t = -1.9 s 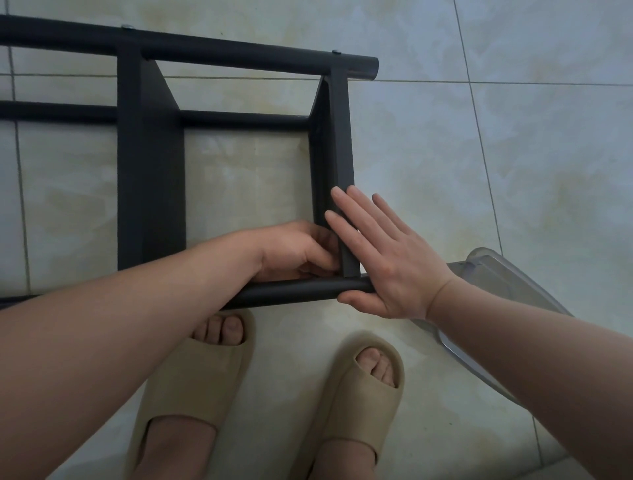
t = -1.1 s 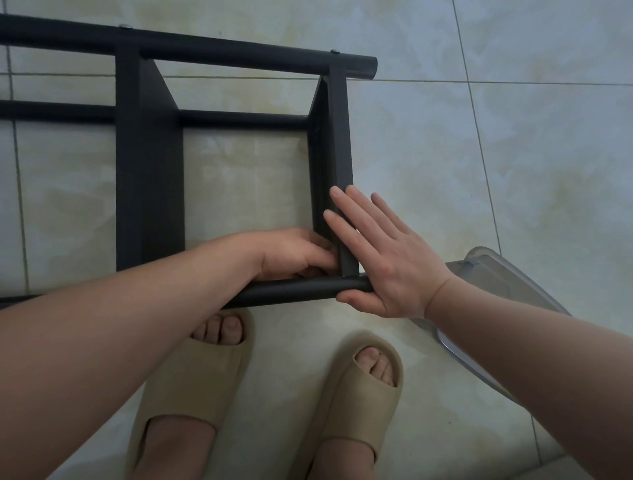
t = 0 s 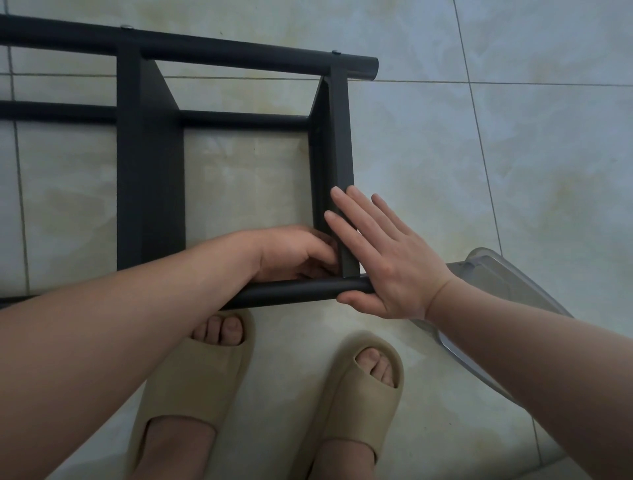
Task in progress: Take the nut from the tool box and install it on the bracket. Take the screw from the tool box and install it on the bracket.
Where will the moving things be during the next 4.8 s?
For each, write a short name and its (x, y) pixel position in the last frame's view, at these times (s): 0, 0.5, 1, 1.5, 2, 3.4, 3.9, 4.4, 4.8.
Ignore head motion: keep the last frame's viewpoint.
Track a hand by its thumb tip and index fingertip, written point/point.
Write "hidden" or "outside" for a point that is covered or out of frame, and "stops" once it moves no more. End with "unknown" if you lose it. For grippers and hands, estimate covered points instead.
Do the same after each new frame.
black metal shelf rack: (148, 168) (148, 168) (148, 168) (148, 168) (148, 168) (67, 248) (65, 75) (35, 63) (58, 120)
left hand: (339, 272)/(348, 269) (335, 273)/(347, 269) (329, 272)/(335, 273) (334, 276)/(347, 270) (328, 273)/(342, 271) (317, 147)/(301, 109) (301, 43)/(271, 42) outside (547, 141)/outside
right hand: (331, 282)/(334, 207) (332, 283)/(333, 206) (331, 282)/(333, 205) (331, 281)/(332, 206) (332, 281)/(333, 206) (440, 259)/(493, 84) (367, 136)/(431, 20) (340, 67)/outside (560, 244)/(615, 122)

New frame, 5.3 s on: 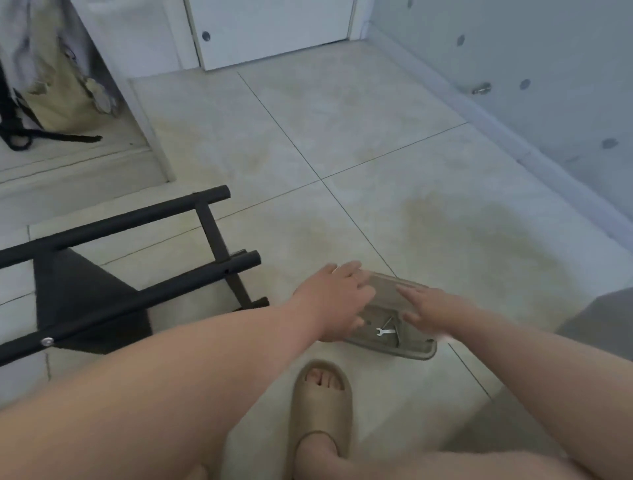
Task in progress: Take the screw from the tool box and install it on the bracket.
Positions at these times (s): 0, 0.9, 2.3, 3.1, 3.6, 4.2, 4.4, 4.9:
left hand: (362, 315)/(368, 285) (347, 342)/(339, 337) (204, 244)/(187, 270) (220, 252)/(224, 272) (222, 252)/(221, 272) (222, 253)/(222, 270) (220, 253)/(221, 267) (201, 252)/(209, 261)
right hand: (401, 310)/(397, 282) (394, 321)/(386, 321) (237, 281)/(228, 281) (241, 284)/(232, 287) (238, 278)/(225, 279) (233, 277)/(231, 275) (229, 275)/(241, 270) (226, 279)/(244, 275)

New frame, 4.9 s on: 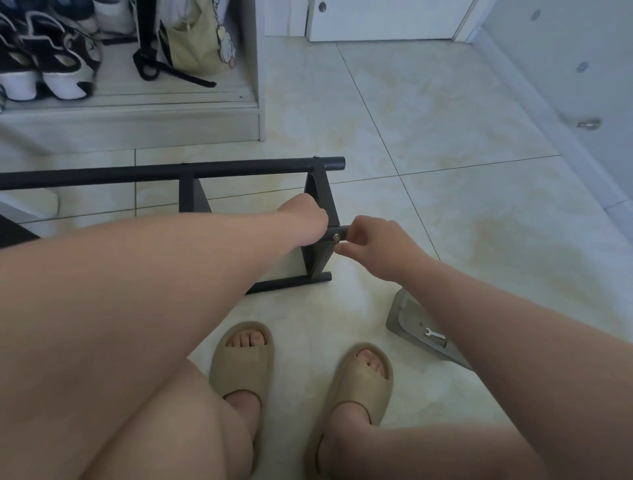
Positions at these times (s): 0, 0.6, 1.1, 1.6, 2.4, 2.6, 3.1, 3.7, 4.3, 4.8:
black metal shelf rack: (193, 201) (193, 201) (193, 201) (193, 201) (193, 201) (193, 201) (193, 201) (192, 233) (182, 312) (176, 334)
small silver nut: hidden hidden (397, 321) (397, 321) (458, 260) (432, 218) hidden hidden hidden hidden
left hand: (318, 213)/(318, 224) (423, 282)/(420, 276) (402, 318)/(408, 304) (399, 319)/(406, 304) (412, 282)/(407, 291) (392, 229)/(396, 260) (287, 208)/(298, 236) (266, 252)/(265, 254) (274, 354)/(261, 369) (265, 400)/(249, 389)
right hand: (337, 244)/(352, 245) (464, 316)/(459, 290) (434, 319)/(424, 314) (396, 327)/(392, 321) (456, 262)/(454, 262) (429, 221)/(432, 222) (345, 210)/(333, 213) (337, 254)/(336, 226) (334, 379)/(348, 341) (316, 437)/(339, 334)

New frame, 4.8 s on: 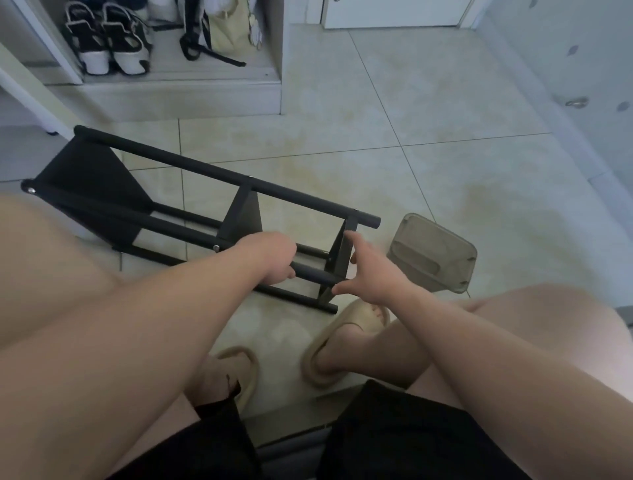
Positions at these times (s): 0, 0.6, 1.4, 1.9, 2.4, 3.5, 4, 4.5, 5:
left hand: (294, 269)/(283, 265) (301, 253)/(284, 256) (330, 263)/(335, 266) (334, 270)/(337, 271) (333, 271)/(341, 272) (333, 272)/(329, 275) stops
right hand: (328, 291)/(345, 232) (329, 288)/(351, 211) stops

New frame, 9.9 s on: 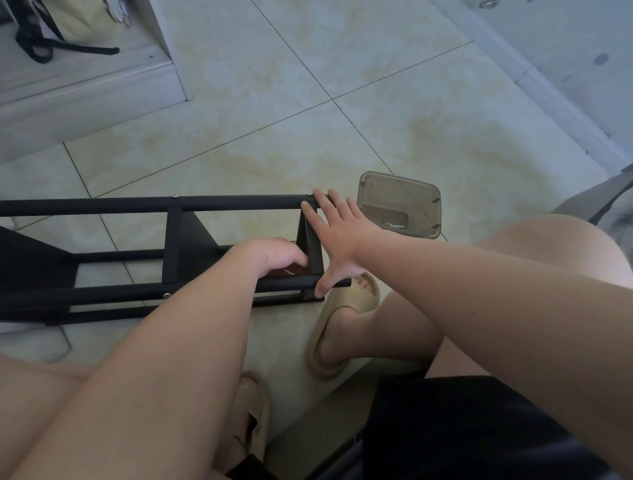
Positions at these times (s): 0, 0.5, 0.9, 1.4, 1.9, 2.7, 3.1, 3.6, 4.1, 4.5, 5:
left hand: (309, 270)/(307, 275) (312, 270)/(307, 274) (307, 271)/(306, 278) (307, 269)/(303, 276) (310, 269)/(307, 274) (310, 272)/(310, 274) (305, 275)/(317, 276) stops

